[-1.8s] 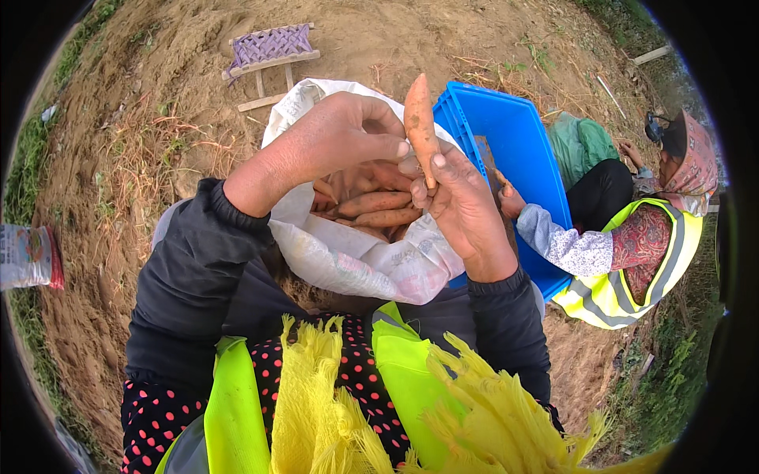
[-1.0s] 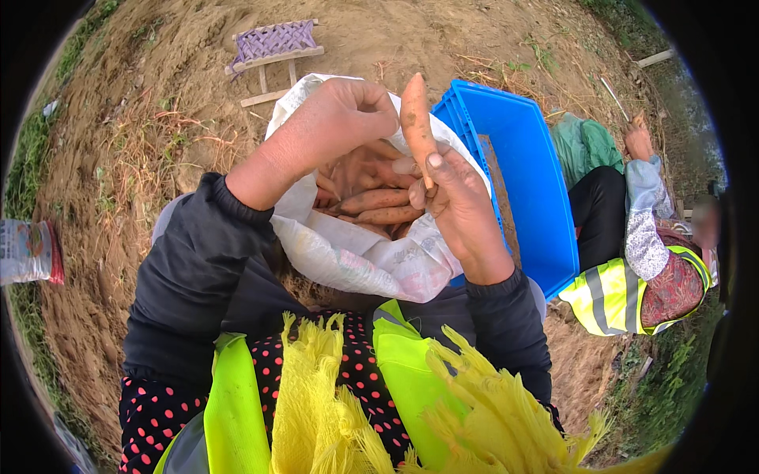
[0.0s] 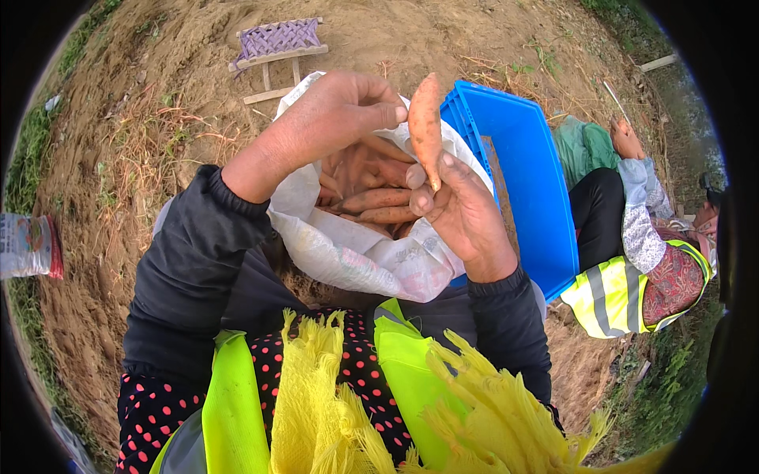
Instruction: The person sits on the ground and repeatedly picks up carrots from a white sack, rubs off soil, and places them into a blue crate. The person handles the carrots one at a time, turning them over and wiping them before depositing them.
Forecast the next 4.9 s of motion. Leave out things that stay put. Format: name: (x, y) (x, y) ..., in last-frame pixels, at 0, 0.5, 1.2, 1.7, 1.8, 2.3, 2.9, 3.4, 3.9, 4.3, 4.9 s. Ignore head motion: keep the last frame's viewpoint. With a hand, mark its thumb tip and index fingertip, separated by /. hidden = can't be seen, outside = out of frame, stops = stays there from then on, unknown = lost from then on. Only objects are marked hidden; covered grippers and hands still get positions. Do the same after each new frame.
tapered orange root vegetable: (425, 128) (419, 129) (432, 127) (426, 132) (428, 137) (436, 161) (435, 158) (440, 150) (439, 149) (436, 150) (428, 149)
left hand: (402, 116)/(392, 121) (395, 110)/(392, 122) (397, 107)/(397, 115) (424, 144)/(402, 162) (426, 148)/(404, 164) (422, 156)/(400, 177) (402, 165)/(392, 171) (359, 47)/(378, 77) (401, 160)/(393, 158) (402, 151)/(386, 151) (289, 13)/(327, 20)
right hand: (451, 151)/(416, 150) (449, 155)/(415, 159) (447, 155)/(417, 147) (418, 157)/(419, 140) (420, 161)/(420, 134) (462, 142)/(439, 136) (462, 141)/(444, 140) (471, 137)/(450, 140) (468, 136)/(453, 143) (466, 138)/(451, 141) (460, 141)/(444, 135)

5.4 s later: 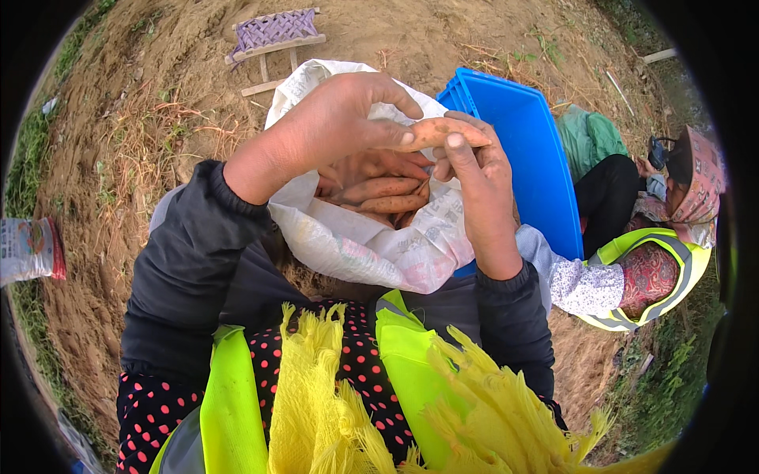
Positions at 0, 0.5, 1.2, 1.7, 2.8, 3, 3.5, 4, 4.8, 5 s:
tapered orange root vegetable: (431, 133) (424, 136) (424, 132) (423, 138) (412, 144) (410, 145) (411, 138) (429, 112) (432, 108) (427, 106)
left hand: (409, 135)/(410, 119) (396, 129)/(398, 119) (409, 135)/(420, 118) (415, 138)/(415, 126) (395, 129)/(400, 124) (394, 130)/(398, 123) (375, 88)/(360, 89) (378, 81)/(392, 98) (393, 93)/(388, 99) (386, 92)/(386, 96)
right hand: (453, 131)/(443, 118) (443, 136)/(440, 121) (440, 148)/(440, 115) (427, 152)/(434, 125) (424, 157)/(431, 130) (423, 160)/(428, 131) (435, 148)/(433, 127) (461, 133)/(449, 117) (442, 143)/(454, 115) (442, 143)/(449, 115)

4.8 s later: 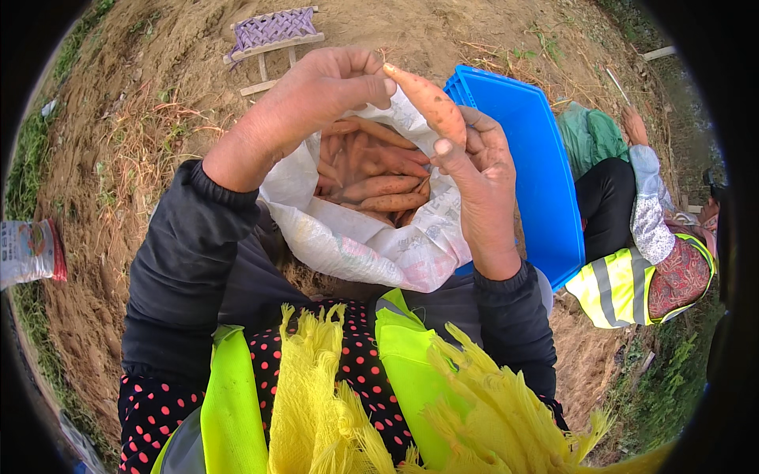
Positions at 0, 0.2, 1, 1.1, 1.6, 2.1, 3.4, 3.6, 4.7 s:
left hand: (392, 90)/(387, 96) (385, 89)/(385, 93) (401, 99)/(403, 89) (401, 102)/(402, 91) (389, 96)/(379, 93) (385, 89)/(374, 96) (390, 84)/(393, 89) (391, 83)/(391, 90) (393, 79)/(400, 84)
right hand: (443, 140)/(454, 111) (442, 139)/(449, 111) (458, 135)/(419, 129) (460, 134)/(419, 129) (449, 132)/(427, 133) (448, 134)/(420, 131) (438, 145)/(449, 109) (437, 146)/(452, 110) (445, 143)/(453, 107)

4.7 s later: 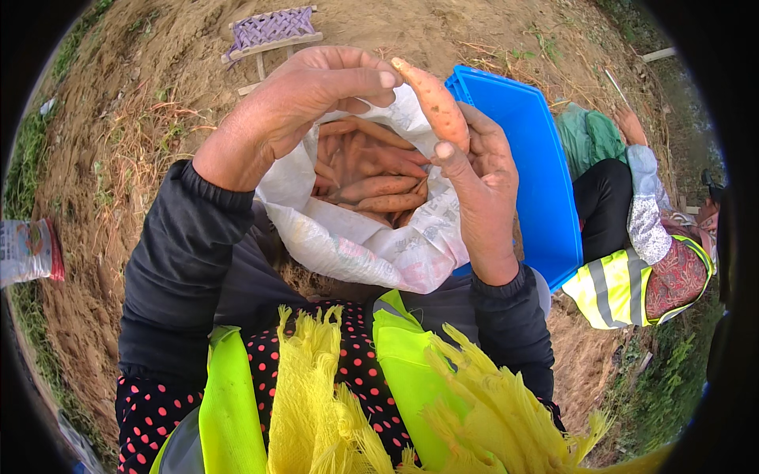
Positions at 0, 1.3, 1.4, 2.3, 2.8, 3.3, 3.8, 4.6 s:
tapered orange root vegetable: (436, 102) (428, 115) (433, 114) (448, 115) (445, 118) (447, 115) (444, 113) (439, 115)
left hand: (391, 78)/(398, 84) (382, 76)/(393, 80) (382, 76)/(396, 78) (398, 85)/(404, 104) (390, 101)/(392, 108) (393, 94)/(394, 104) (390, 98)/(390, 103) (395, 103)/(398, 105)
right hand: (443, 143)/(451, 108) (434, 149)/(458, 111) (447, 141)/(474, 103) (457, 141)/(466, 104) (451, 147)/(464, 109) (458, 142)/(467, 107) (457, 138)/(462, 106) (455, 142)/(459, 107)

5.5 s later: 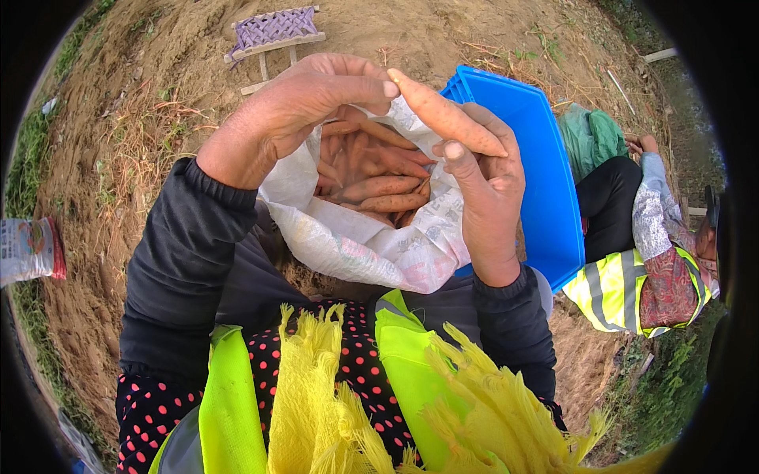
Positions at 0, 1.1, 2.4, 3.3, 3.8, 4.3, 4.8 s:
tapered orange root vegetable: (445, 116) (445, 117) (443, 127) (434, 131) (438, 126) (436, 128) (431, 131)
left hand: (391, 91)/(393, 97) (374, 62)/(387, 66) (411, 128)/(415, 103) (398, 113)/(389, 100) (401, 124)/(412, 101) (400, 125)/(407, 112) (395, 127)/(398, 116)
right hand: (452, 144)/(466, 107) (462, 139)/(459, 109) (475, 135)/(446, 116) (470, 135)/(437, 129) (478, 128)/(439, 125) (453, 135)/(442, 130) (447, 136)/(435, 134)

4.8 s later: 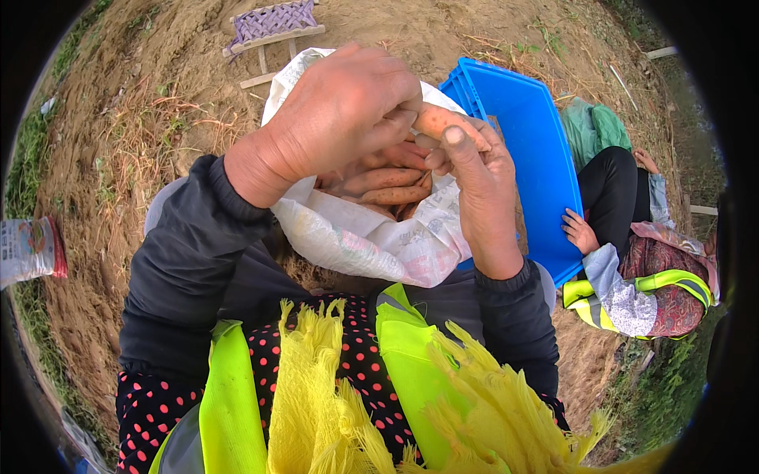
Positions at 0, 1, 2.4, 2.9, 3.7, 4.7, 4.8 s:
tapered orange root vegetable: (434, 121) (435, 115) (339, 173) hidden hidden hidden hidden
left hand: (398, 117)/(400, 105) (411, 118)/(411, 105) (337, 145)/(333, 146) (340, 125)/(342, 123) (343, 167)/(353, 140) (326, 192)/(325, 129) (338, 195)/(334, 127)
right hand: (451, 126)/(439, 124) (496, 113)/(439, 115) (495, 121)/(479, 108) (494, 122)/(475, 108) (638, 220)/(632, 187) (486, 283)/(481, 265) (478, 276)/(473, 254)

